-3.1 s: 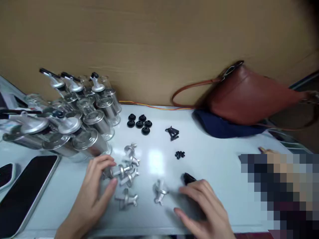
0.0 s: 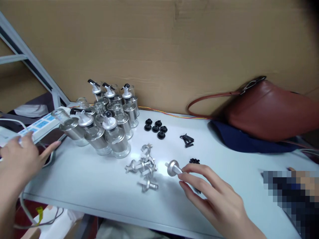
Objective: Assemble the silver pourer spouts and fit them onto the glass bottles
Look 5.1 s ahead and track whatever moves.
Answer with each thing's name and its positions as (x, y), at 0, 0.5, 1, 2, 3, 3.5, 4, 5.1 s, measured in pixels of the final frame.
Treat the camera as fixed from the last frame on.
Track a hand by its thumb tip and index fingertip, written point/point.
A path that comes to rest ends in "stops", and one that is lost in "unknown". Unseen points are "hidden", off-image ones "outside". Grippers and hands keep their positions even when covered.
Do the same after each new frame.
silver pourer spout: (173, 169) (174, 200) (167, 190) (163, 179) (164, 175) (163, 176) (165, 174) (167, 180)
small black spout cap: hidden hidden hidden hidden (193, 159) (191, 152) (176, 164) (177, 171)
right hand: (188, 183)/(179, 181) (188, 202)/(178, 202) (200, 183)/(196, 178) (192, 189)/(188, 178) (195, 156)/(192, 159) (192, 152)/(192, 155) (172, 164)/(177, 168) (178, 169)/(163, 169)

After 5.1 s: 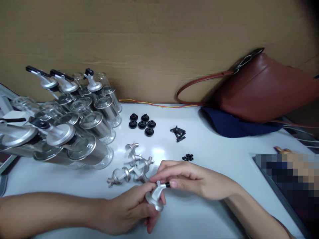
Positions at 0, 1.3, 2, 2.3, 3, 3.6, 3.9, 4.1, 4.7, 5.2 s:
silver pourer spout: (156, 197) (155, 185) (154, 182) (153, 180) (155, 185) (158, 190) (154, 193) (154, 189) (163, 174) (161, 171)
small black spout cap: (167, 185) (164, 172) (162, 169) (160, 167) (164, 174) (167, 180) (158, 175) (162, 175) (163, 160) (165, 159)
black plastic lever: hidden hidden hidden hidden hidden (182, 134) (182, 135) (184, 135) (183, 152) (174, 168)
left hand: (160, 204)/(159, 207) (157, 194)/(160, 195) (154, 188)/(159, 192) (153, 186)/(159, 188) (159, 196)/(160, 195) (162, 199)/(162, 196) (165, 212)/(156, 194) (166, 207)/(157, 190) (173, 184)/(163, 177) (167, 180)/(163, 174)
right hand: (169, 183)/(149, 183) (164, 176)/(167, 174) (163, 168)/(162, 172) (163, 165)/(161, 176) (165, 164)/(165, 169) (186, 133)/(185, 134) (187, 133)/(185, 135) (189, 131)/(189, 135) (179, 141)/(182, 147) (167, 155)/(170, 161)

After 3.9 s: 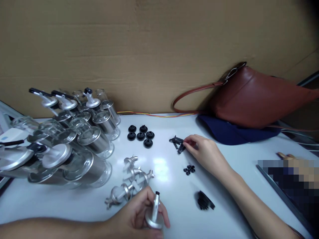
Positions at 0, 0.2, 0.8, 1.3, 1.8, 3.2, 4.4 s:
silver pourer spout: (155, 215) (154, 210) (164, 191) (161, 187) (161, 190) (163, 192) (182, 154)
small black spout cap: (158, 193) (162, 193) (163, 175) (165, 173) (165, 175) (166, 177) hidden
black plastic lever: (181, 145) (183, 146) (182, 166) (175, 184) (172, 183) (173, 186) (193, 162)
left hand: outside/(157, 216) (167, 232)/(158, 210) (173, 204)/(164, 194) (168, 198)/(164, 190) (170, 203)/(165, 189) (167, 207)/(167, 178) (153, 165)/(154, 161)
right hand: (186, 143)/(184, 145) (188, 142)/(188, 146) (177, 154)/(181, 159) (166, 169)/(170, 175) (164, 169)/(168, 175) (170, 190)/(170, 178) (190, 153)/(183, 153)

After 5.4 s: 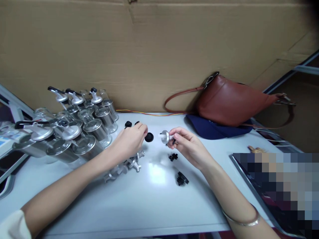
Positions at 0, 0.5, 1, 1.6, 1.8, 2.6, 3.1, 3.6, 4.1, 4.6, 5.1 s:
silver pourer spout: (166, 137) (169, 137) (165, 141) (164, 145) (166, 148) (168, 154) (167, 158) (167, 159) (168, 149) (167, 149) (164, 151)
black plastic lever: (175, 143) (178, 143) (173, 146) (173, 145) (174, 146) (176, 150) (174, 152) (174, 153) hidden hidden hidden
black ribbed rubber stopper: (149, 137) (152, 135) (156, 141) (157, 142) (159, 146) (161, 153) (161, 158) (161, 159) (163, 151) (165, 151) (162, 153)
left hand: (142, 132)/(143, 135) (143, 130)/(144, 134) (147, 135)/(148, 139) (149, 137)/(150, 141) (151, 140)/(155, 142) (158, 155)/(162, 151) (159, 163)/(160, 161) (160, 163)/(160, 162) (160, 150)/(160, 145) (162, 151)/(160, 148) (162, 155)/(161, 147)
right hand: (173, 136)/(170, 134) (176, 132)/(176, 140) (173, 135)/(173, 145) (166, 148)/(169, 146) (167, 151)/(170, 148) (171, 154)/(173, 153) (170, 158)/(171, 157) (170, 160)/(171, 157) (169, 144)/(166, 148) (167, 140)/(164, 148) (164, 141)/(161, 145)

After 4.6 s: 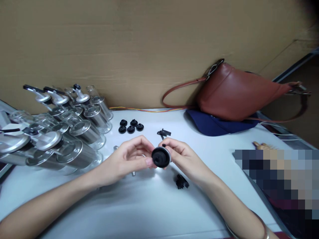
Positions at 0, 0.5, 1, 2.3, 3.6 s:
silver pourer spout: (162, 156) (160, 158) (154, 150) (153, 160) (155, 156)
black ribbed rubber stopper: (160, 158) (157, 160) (154, 153) (153, 164) (156, 160)
left hand: (156, 160)/(155, 154) (156, 164)/(156, 152) (155, 157)/(150, 148) (149, 171)/(147, 162) (154, 166)/(155, 155)
right hand: (162, 145)/(160, 153) (159, 147)/(156, 149) (153, 156)/(155, 149) (156, 173)/(156, 161) (161, 170)/(161, 155)

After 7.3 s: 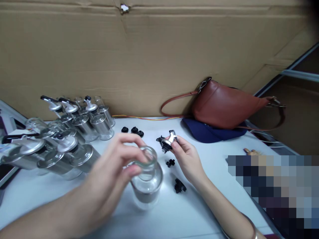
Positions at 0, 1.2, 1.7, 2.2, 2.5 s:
silver pourer spout: (168, 141) (163, 148) (164, 155) (166, 159) (165, 160)
small black spout cap: (171, 131) (162, 132) (162, 139) (162, 142) (161, 143)
black plastic lever: (174, 134) (169, 134) (169, 141) (169, 144) (169, 145)
black ribbed rubber stopper: (165, 147) (159, 157) hidden hidden hidden
glass bottle with steel sleeve: hidden (159, 170) (157, 175) (159, 178) (158, 179)
right hand: (171, 141)/(165, 141) (169, 152)/(154, 144) (170, 157)/(151, 149) (172, 162)/(160, 157) (171, 162)/(162, 158)

